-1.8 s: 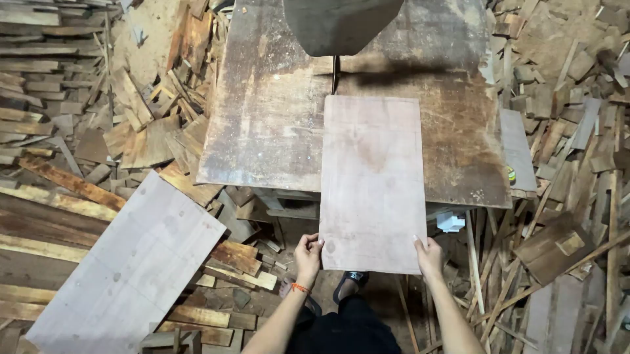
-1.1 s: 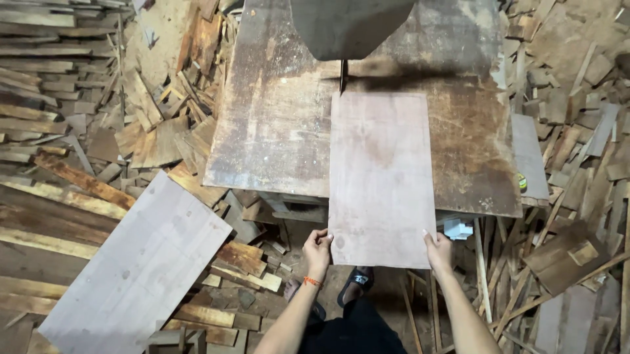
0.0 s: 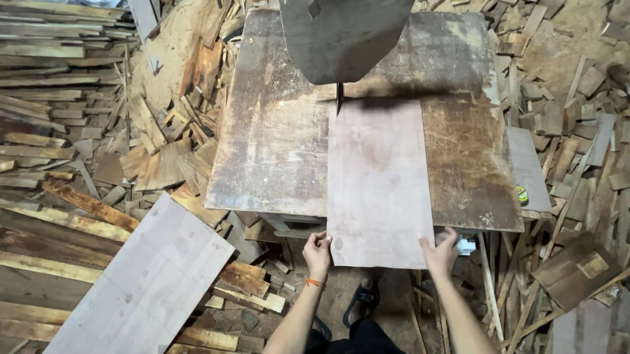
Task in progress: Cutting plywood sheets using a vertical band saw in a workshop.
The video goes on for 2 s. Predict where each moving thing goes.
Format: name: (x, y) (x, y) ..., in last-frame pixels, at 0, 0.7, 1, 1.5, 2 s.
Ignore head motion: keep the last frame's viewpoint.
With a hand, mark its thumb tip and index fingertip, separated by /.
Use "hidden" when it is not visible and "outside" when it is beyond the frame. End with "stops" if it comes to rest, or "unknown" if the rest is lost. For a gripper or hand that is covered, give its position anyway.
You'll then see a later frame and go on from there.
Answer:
pale plywood panel: (379, 181) (381, 176) (382, 171) (386, 164) (390, 155)
left hand: (329, 237)/(326, 234) (331, 231)/(318, 226) (330, 240)/(317, 235) (321, 307)/(307, 298) (318, 309)/(310, 300)
right hand: (420, 237)/(444, 229) (397, 261)/(408, 225) (398, 256)/(410, 222) (400, 251)/(414, 217) (403, 238)/(416, 204)

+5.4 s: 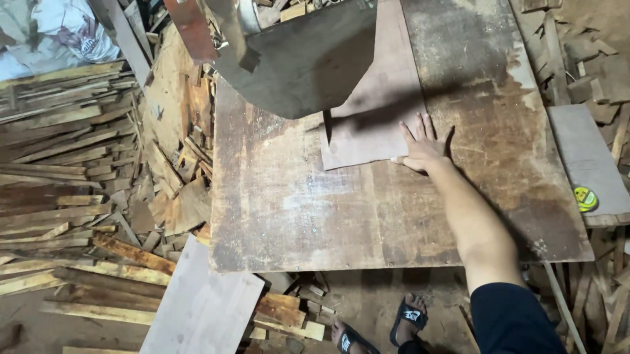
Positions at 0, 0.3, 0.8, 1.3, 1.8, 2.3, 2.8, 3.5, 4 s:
pale plywood panel: (372, 84) (375, 82) (376, 68) (426, 130) (436, 252) (386, 281) (341, 296) (341, 258) (343, 237)
right hand: (393, 163)/(403, 122) (392, 157)/(400, 118) (384, 134)/(398, 100) (423, 223)/(447, 183) (451, 340)/(470, 331) outside outside/(408, 311) (394, 326)/(407, 272) (394, 304)/(407, 251)

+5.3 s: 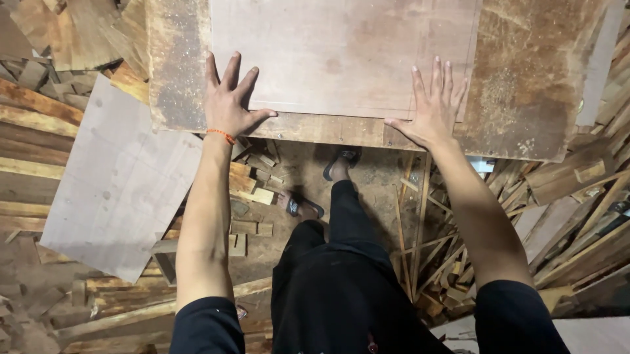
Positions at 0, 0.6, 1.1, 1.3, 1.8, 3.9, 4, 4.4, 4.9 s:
pale plywood panel: (343, 49) (340, 46) (340, 44) (338, 43) (336, 43) (335, 7) (335, 3) outside outside
left hand: (276, 116)/(255, 71) (273, 111)/(253, 66) (275, 105)/(252, 60) (275, 103)/(250, 58) (275, 98)/(250, 53) (278, 53)/outside (281, 44)/outside (279, 33)/outside (265, 70)/(241, 19)
right hand: (384, 123)/(416, 67) (383, 118)/(415, 61) (382, 112)/(413, 53) (383, 110)/(414, 51) (382, 104)/(413, 46) unknown

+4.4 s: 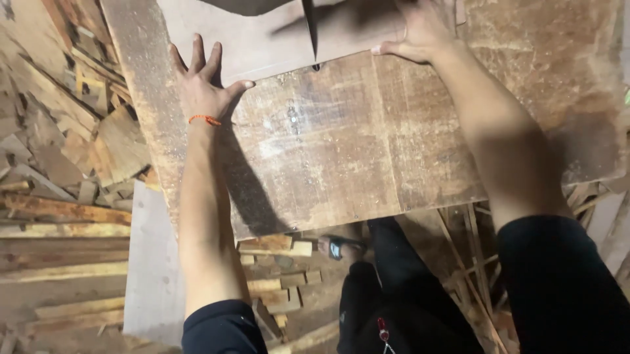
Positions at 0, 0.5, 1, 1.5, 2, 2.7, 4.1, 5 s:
pale plywood panel: (285, 28) (229, 59) (255, 112) (244, 113) (237, 94) (228, 81) (236, 81) (282, 183)
square plywood piece with pencil lines: hidden (459, 13) (474, 66) stops
left hand: (253, 94)/(217, 50) (247, 134)/(214, 96) (263, 186)/(227, 147) (244, 183)/(214, 148) (232, 171)/(206, 136) (226, 153)/(196, 116) (224, 131)/(191, 94) (231, 222)/(198, 202)
right hand: (377, 57)/(391, 2) (438, 84)/(470, 10) (308, 209)/(293, 204) (269, 171)/(254, 144) (266, 158)/(248, 129) (269, 141)/(243, 107) (255, 112)/(238, 82) (311, 238)/(313, 205)

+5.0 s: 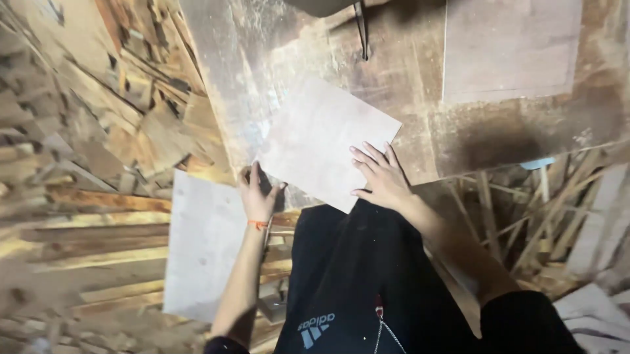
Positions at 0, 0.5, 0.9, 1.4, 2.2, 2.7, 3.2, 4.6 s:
pale plywood panel: (328, 142) (340, 166) (425, 151) (448, 131) (451, 107) (451, 104) (450, 102) (442, 72)
left hand: (277, 183)/(249, 162) (303, 195)/(279, 174) (400, 187)/(371, 146) (406, 209)/(399, 187) (406, 185)/(404, 172) (405, 182)/(403, 169) (403, 178)/(402, 166) (392, 251)/(380, 244)
right hand: (355, 193)/(357, 161) (382, 209)/(391, 179) (462, 201)/(482, 172) (470, 190)/(486, 149) (468, 172)/(488, 130) (469, 168)/(488, 128) (468, 165)/(484, 125) (447, 128)/(450, 83)

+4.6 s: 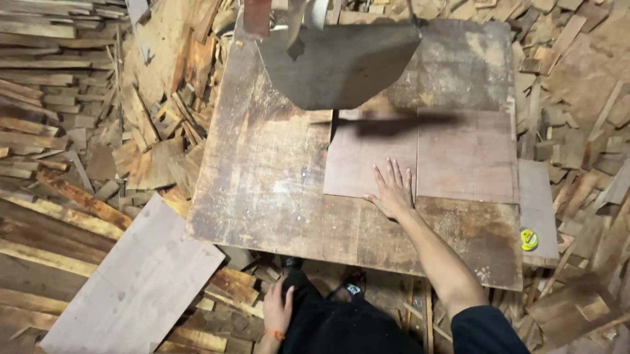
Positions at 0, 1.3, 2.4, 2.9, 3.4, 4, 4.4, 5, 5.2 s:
pale plywood panel: (372, 154) (418, 102) hidden (369, 222) (398, 204) (402, 182) (406, 169) (408, 153) (408, 151)
right hand: (367, 196)/(377, 164) (388, 140)/(397, 115) unknown

